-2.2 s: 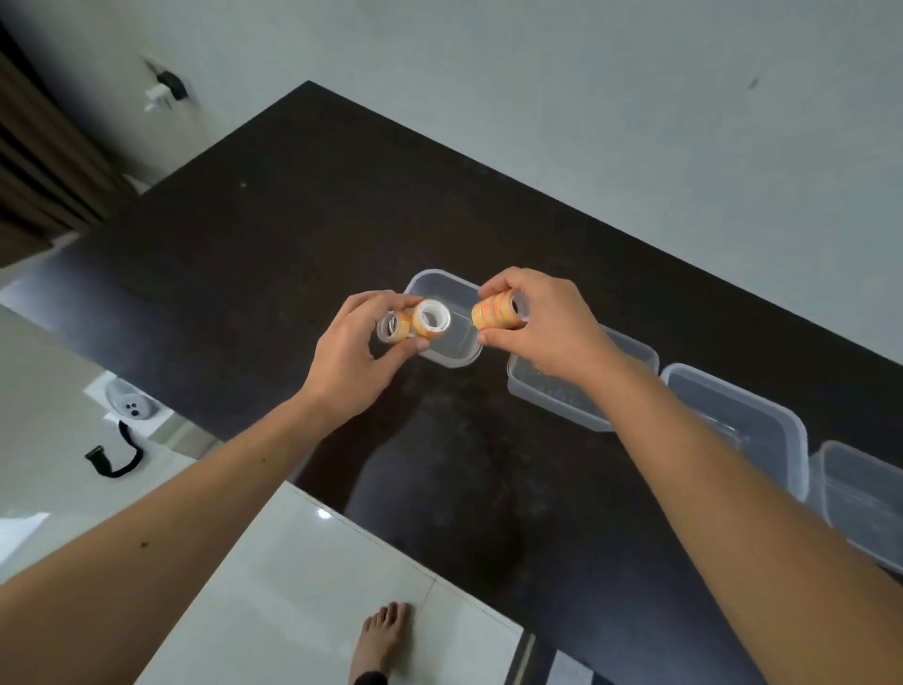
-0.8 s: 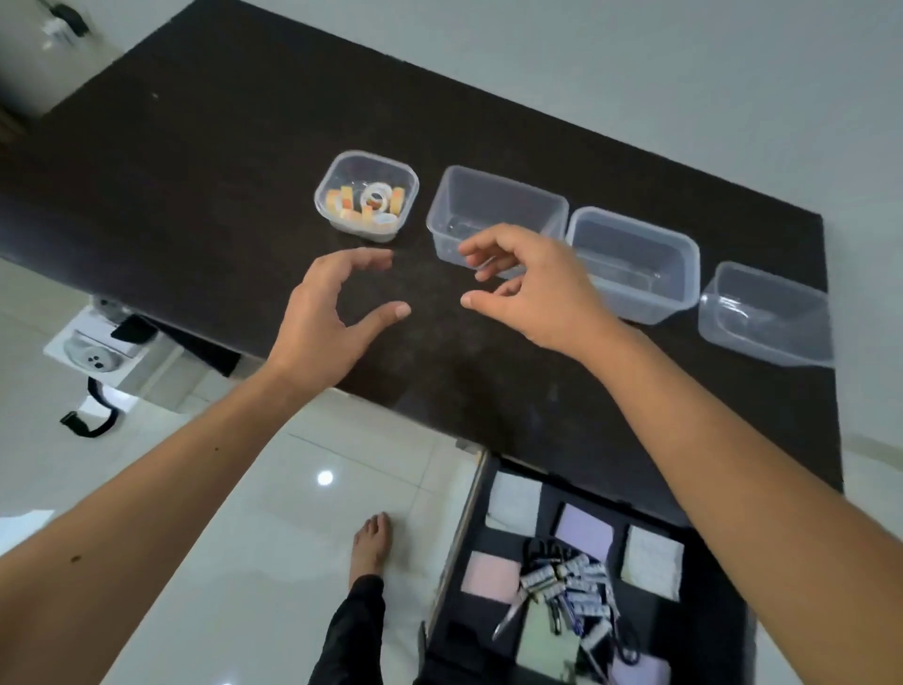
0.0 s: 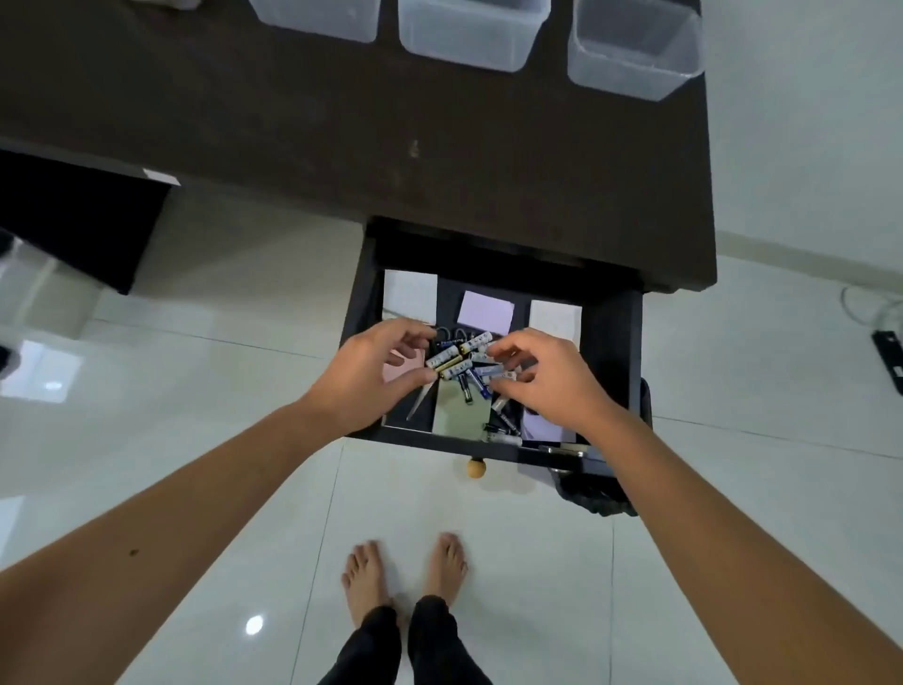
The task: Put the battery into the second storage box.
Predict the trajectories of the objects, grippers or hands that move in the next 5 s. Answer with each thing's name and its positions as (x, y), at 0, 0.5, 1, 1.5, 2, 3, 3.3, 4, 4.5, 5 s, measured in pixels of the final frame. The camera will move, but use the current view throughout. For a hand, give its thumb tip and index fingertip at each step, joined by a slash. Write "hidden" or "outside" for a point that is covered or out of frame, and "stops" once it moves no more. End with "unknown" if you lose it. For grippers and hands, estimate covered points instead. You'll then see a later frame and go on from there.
handful of batteries: (449, 362) (449, 362) (449, 362) (447, 345) (445, 346) (427, 357) (431, 357) (428, 350) (440, 342) (436, 343)
handful of batteries: (485, 362) (485, 362) (494, 359) (517, 353) (516, 352) (510, 352) (515, 356) (508, 351) (503, 351) (520, 345)
left hand: (433, 375)/(434, 332) (438, 364)/(441, 328) (438, 359)/(442, 317) (435, 351)/(455, 319) (448, 359)/(463, 334) (448, 376)/(447, 356) (450, 371)/(447, 359) (442, 355)/(445, 353) (442, 346)/(457, 341) (445, 358)/(454, 337)
right hand: (491, 383)/(490, 356) (476, 388)/(477, 376) (504, 375)/(488, 346) (501, 359)/(496, 347) (495, 363)/(499, 353) (488, 357)/(498, 352) (503, 357)/(490, 345) (485, 364)/(479, 340) (484, 367)/(482, 340) (490, 353)/(500, 347)

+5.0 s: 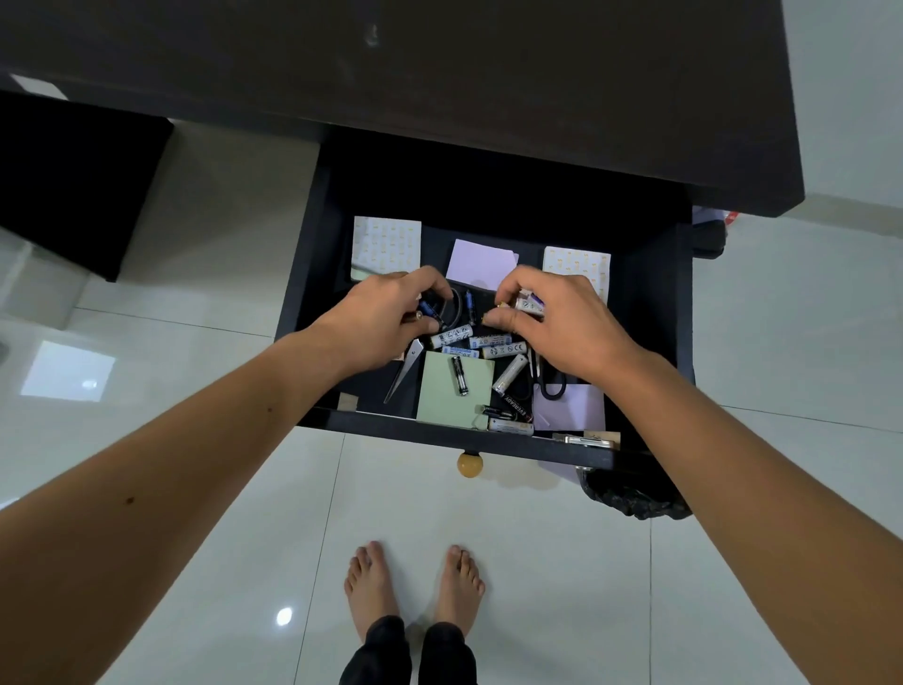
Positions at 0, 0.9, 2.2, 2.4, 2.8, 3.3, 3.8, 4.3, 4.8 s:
handful of batteries: (422, 306) (419, 300) (424, 320) (425, 319) (434, 300) (444, 301) (438, 327) (437, 338) (439, 342)
handful of batteries: (528, 302) (534, 314) (535, 333) (534, 331) (541, 312) (542, 335) (532, 346) (541, 321) (541, 309)
left hand: (433, 323)/(443, 297) (442, 308)/(469, 263) (449, 338)/(444, 329) (452, 338)/(445, 330) (451, 307)/(450, 299) (448, 309)/(478, 284) (456, 344)/(445, 337) (467, 372)/(469, 349) (463, 371)/(468, 359)
right hand: (489, 313)/(502, 306) (491, 335)/(503, 323) (498, 362)/(498, 335) (496, 363)/(505, 340) (510, 326)/(499, 300) (508, 361)/(508, 345) (497, 392)/(514, 359) (507, 352)/(508, 335) (502, 328)/(498, 315)

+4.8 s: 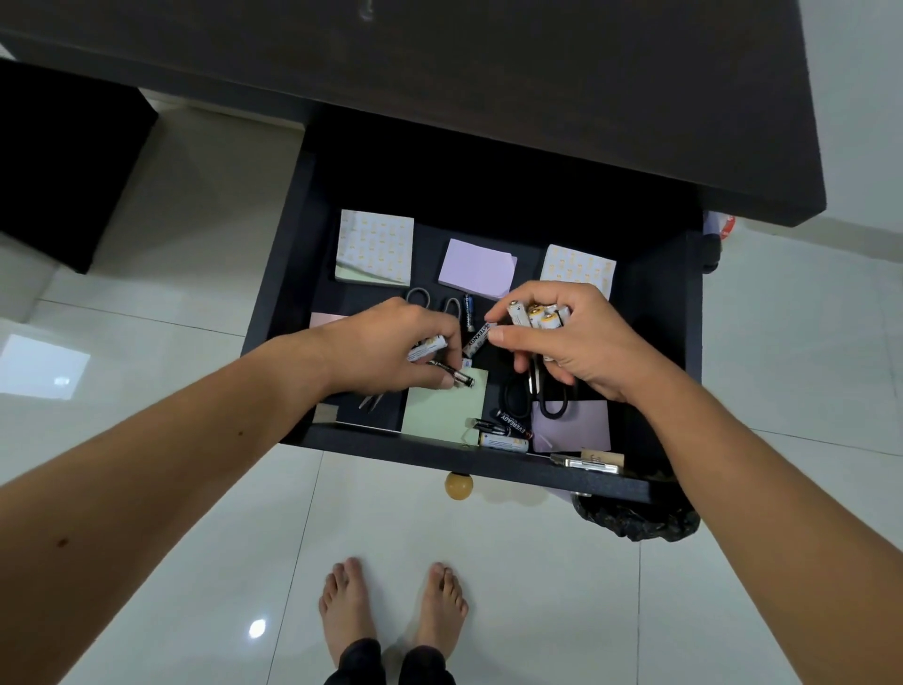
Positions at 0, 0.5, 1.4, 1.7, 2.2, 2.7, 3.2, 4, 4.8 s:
handful of batteries: (427, 349) (417, 304) (412, 313) (413, 325) (419, 341) (424, 325) (419, 321) stops
handful of batteries: (539, 316) (516, 323) (524, 300) (511, 308) (556, 300) (575, 313) (550, 338) (509, 399) (534, 406)
left hand: (452, 382)/(458, 368) (444, 316)/(438, 310) (451, 340)/(433, 327) (451, 358)/(453, 335) (448, 366)/(449, 353) (450, 338)/(452, 335) (454, 330)/(452, 327) (465, 356)/(440, 342) (459, 347)/(448, 342)
right hand: (496, 336)/(493, 322) (478, 346)/(469, 324) (496, 322)/(494, 311) (472, 322)/(480, 304) (507, 306)/(531, 298) (531, 315)/(514, 289) (504, 328)/(503, 332) (482, 440)/(480, 423) (509, 433)/(491, 407)

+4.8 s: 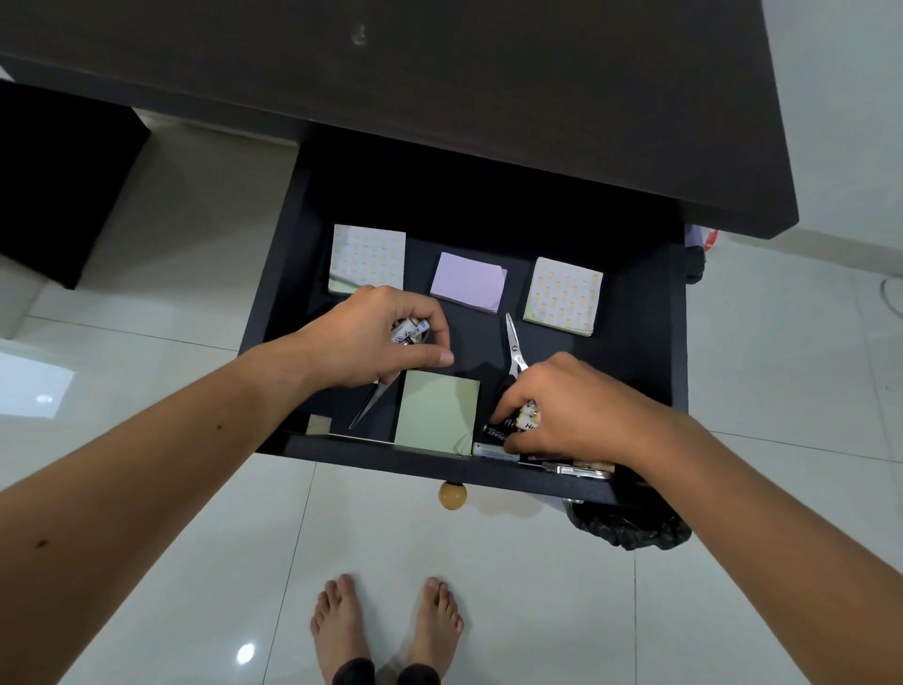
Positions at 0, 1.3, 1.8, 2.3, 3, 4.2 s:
handful of batteries: (409, 332) (462, 414) (469, 417) (467, 406) (316, 278) outside
handful of batteries: (526, 415) (597, 379) (598, 376) (600, 378) (545, 348) outside
left hand: (452, 358)/(442, 353) (487, 445)/(496, 440) (497, 447)/(492, 447) (493, 445)/(485, 425) (367, 292)/(382, 282) outside
right hand: (503, 442)/(485, 417) (556, 394)/(545, 371) (555, 393)/(540, 369) (556, 397)/(546, 379) (492, 372)/(493, 357) outside

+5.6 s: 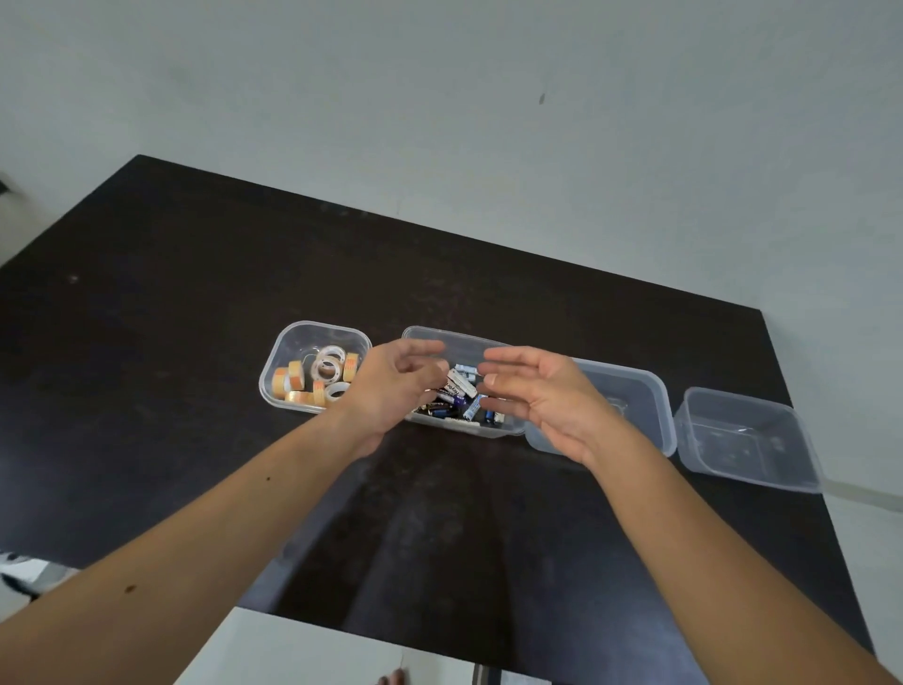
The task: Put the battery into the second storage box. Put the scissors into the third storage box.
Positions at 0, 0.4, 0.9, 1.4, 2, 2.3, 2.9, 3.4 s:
left hand: (445, 372)/(445, 354) (486, 425)/(483, 402) outside/(596, 683) outside outside outside outside outside
right hand: (484, 387)/(483, 362) (547, 451)/(540, 418) outside outside outside outside outside outside

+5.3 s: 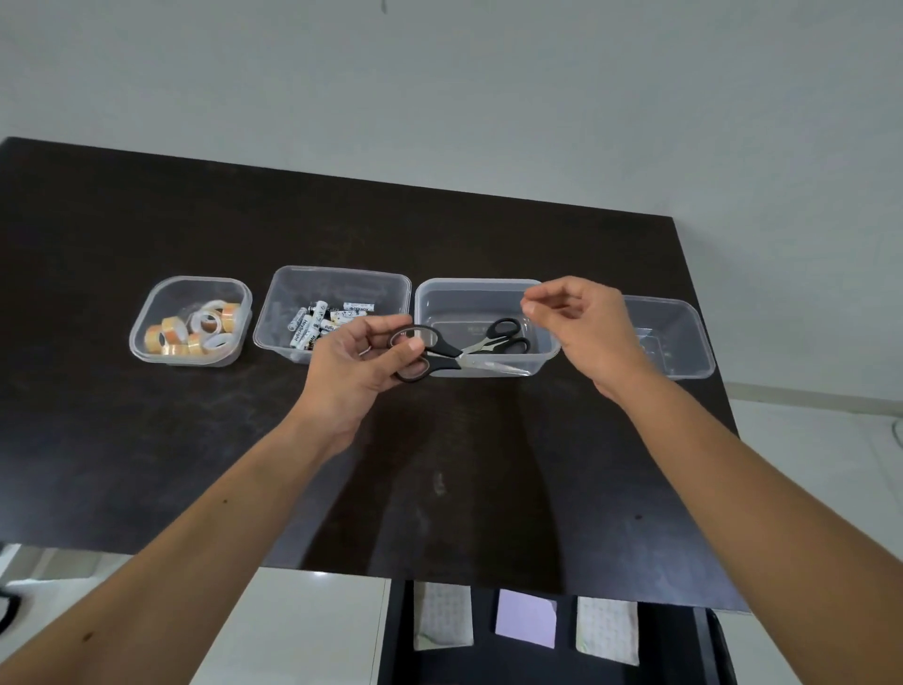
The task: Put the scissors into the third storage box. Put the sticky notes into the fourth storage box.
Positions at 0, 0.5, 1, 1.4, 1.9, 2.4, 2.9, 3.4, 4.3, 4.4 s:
scissors with black and gray handles: (446, 357) (471, 322) (456, 344) (456, 344) (456, 344) hidden hidden hidden hidden hidden
orange-patterned white sticky note pad: (607, 628) (607, 628) (607, 628) (607, 628) (607, 628) (607, 628) (598, 634) (588, 676) (590, 682) outside
left hand: (419, 350)/(411, 327) (451, 304)/(442, 285) (454, 358)/(450, 326) (488, 592)/(485, 555) outside outside/(476, 683) (457, 657)/(459, 636) (456, 652)/(454, 614) (446, 645)/(434, 595) (452, 650)/(432, 591)
right hand: (526, 308)/(526, 298) (593, 350)/(593, 335) (594, 430)/(592, 413) (619, 635)/(617, 610) outside (604, 680)/(606, 663) (595, 665)/(604, 606) outside/(587, 643) outside/(589, 644) outside/(588, 647)

